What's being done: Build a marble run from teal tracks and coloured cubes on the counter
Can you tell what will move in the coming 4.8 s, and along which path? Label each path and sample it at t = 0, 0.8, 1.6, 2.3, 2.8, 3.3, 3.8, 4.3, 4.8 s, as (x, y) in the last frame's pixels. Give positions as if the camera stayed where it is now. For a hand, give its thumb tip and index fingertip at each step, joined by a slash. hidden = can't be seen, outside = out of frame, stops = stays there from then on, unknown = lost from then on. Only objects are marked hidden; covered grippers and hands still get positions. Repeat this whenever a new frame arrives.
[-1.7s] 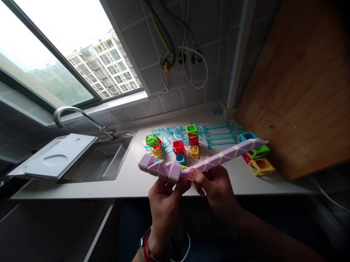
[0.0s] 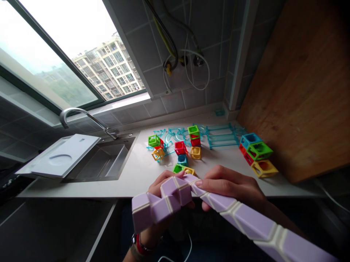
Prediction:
lilac snake twist puzzle: (200, 189) (177, 174) (179, 181) (188, 186) (190, 184) (193, 180) (197, 179) (198, 179) (196, 183)
left hand: (189, 192)/(185, 174) (170, 182)/(158, 159) (178, 197)/(170, 161) (179, 196)/(177, 172) (185, 193)/(178, 173) (190, 191)/(180, 173) (192, 189)/(184, 170) (193, 192)/(185, 174) (190, 195)/(180, 166)
right hand: (206, 207)/(194, 192) (193, 193)/(182, 184) (192, 179)/(188, 175) (200, 180)/(193, 177) (195, 174)/(188, 176) (196, 172)/(192, 175) (200, 180)/(191, 171) (201, 178)/(195, 177) (207, 173)/(195, 170)

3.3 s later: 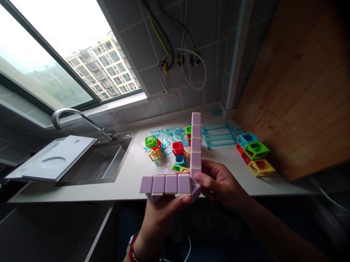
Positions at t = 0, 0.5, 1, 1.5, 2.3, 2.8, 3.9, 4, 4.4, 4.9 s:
lilac snake twist puzzle: (190, 182) (195, 181) (196, 181) (194, 185) (194, 169) (197, 175) (198, 177) (199, 178) (198, 179) (195, 177)
left hand: (188, 194)/(177, 175) (190, 192)/(181, 171) (190, 195)/(182, 176) (188, 198)/(177, 168) (190, 191)/(171, 175) (193, 191)/(176, 176) (198, 195)/(178, 179) (195, 193)/(177, 177) (192, 187)/(183, 176) (200, 197)/(180, 183)
right hand: (194, 174)/(190, 177) (198, 183)/(188, 173) (198, 180)/(193, 179) (205, 175)/(193, 171) (197, 182)/(197, 178) (196, 185)/(196, 168) (197, 181)/(202, 183) (198, 180)/(203, 184) (197, 173)/(201, 178) (196, 168)/(203, 178)

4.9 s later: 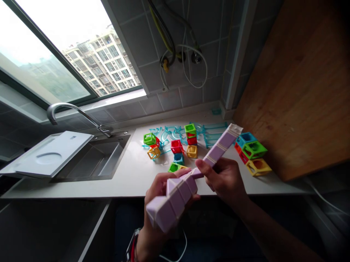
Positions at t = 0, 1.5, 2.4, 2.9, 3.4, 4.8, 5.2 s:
lilac snake twist puzzle: (194, 175) (175, 178) (172, 181) (179, 174) (180, 181) (175, 175) (174, 174)
left hand: (198, 194)/(179, 180) (175, 193)/(156, 178) (180, 192)/(157, 181) (172, 187)/(163, 168) (180, 194)/(173, 180) (161, 182)/(164, 164) (170, 182)/(171, 166)
right hand: (195, 166)/(202, 175) (199, 182)/(191, 171) (199, 196)/(184, 171) (194, 199)/(185, 169) (192, 199)/(181, 186) (206, 188)/(188, 165) (190, 182)/(181, 166)

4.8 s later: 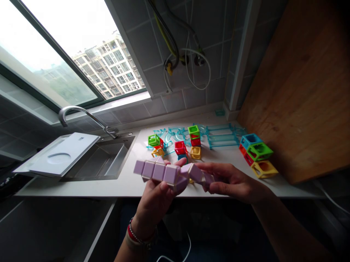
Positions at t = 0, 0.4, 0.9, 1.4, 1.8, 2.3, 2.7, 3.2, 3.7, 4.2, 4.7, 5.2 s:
lilac snake twist puzzle: (179, 175) (179, 175) (185, 180) (186, 178) (181, 172) (180, 179) (186, 176) (175, 175) (185, 175) (186, 172) (187, 169) (190, 164)
left hand: (167, 182)/(169, 165) (175, 183)/(176, 167) (177, 188)/(175, 168) (190, 190)/(173, 166) (181, 176)/(173, 160) (182, 185)/(179, 182) (183, 180)/(176, 173) (178, 184)/(174, 162) (189, 188)/(189, 184) (182, 176)/(193, 175) (189, 175)/(196, 187) (173, 165)/(195, 170)
right hand: (210, 190)/(192, 167) (195, 183)/(185, 167) (189, 174)/(183, 191) (193, 170)/(190, 185) (192, 171)/(182, 163) (185, 197)/(190, 159) (191, 202)/(189, 163) (197, 177)/(190, 153) (202, 178)/(196, 175) (196, 177)/(193, 164) (190, 177)/(190, 171) (196, 171)/(194, 164)

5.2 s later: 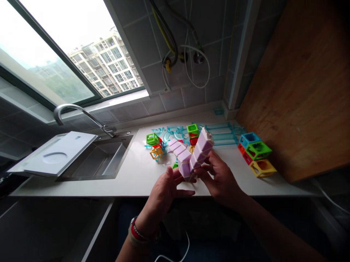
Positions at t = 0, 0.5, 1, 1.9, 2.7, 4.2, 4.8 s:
lilac snake twist puzzle: (189, 163) (181, 172) (179, 164) (180, 166) (179, 170) (177, 169) (175, 166)
left hand: (171, 165)/(193, 169) (174, 168)/(172, 156) (171, 163)/(168, 152) (172, 168)/(165, 149) (177, 180)/(158, 158) unknown
right hand: (195, 170)/(192, 163) (192, 169)/(189, 167) (182, 181)/(182, 168) (190, 166)/(182, 161) (190, 190)/(181, 169) (193, 178)/(182, 169) (195, 169)/(189, 157)

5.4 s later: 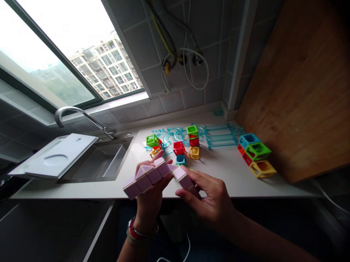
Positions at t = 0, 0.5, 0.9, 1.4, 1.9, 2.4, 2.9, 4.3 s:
lilac snake twist puzzle: (168, 170) (175, 174) (191, 183) (188, 176) (179, 166) (187, 174) (185, 165) (172, 163)
left hand: (171, 176)/(154, 167) (175, 183)/(162, 172) (186, 198)/(182, 185) (184, 186)/(175, 164) (180, 172)/(169, 159) (184, 181)/(181, 168) (178, 178)/(168, 163) (174, 170)/(170, 164)
right hand: (179, 194)/(178, 169) (183, 192)/(183, 187) (195, 172)/(183, 165) (192, 179)/(183, 165) (194, 163)/(187, 159) (189, 177)/(191, 186) (188, 167)/(183, 178) (185, 184)/(184, 179)

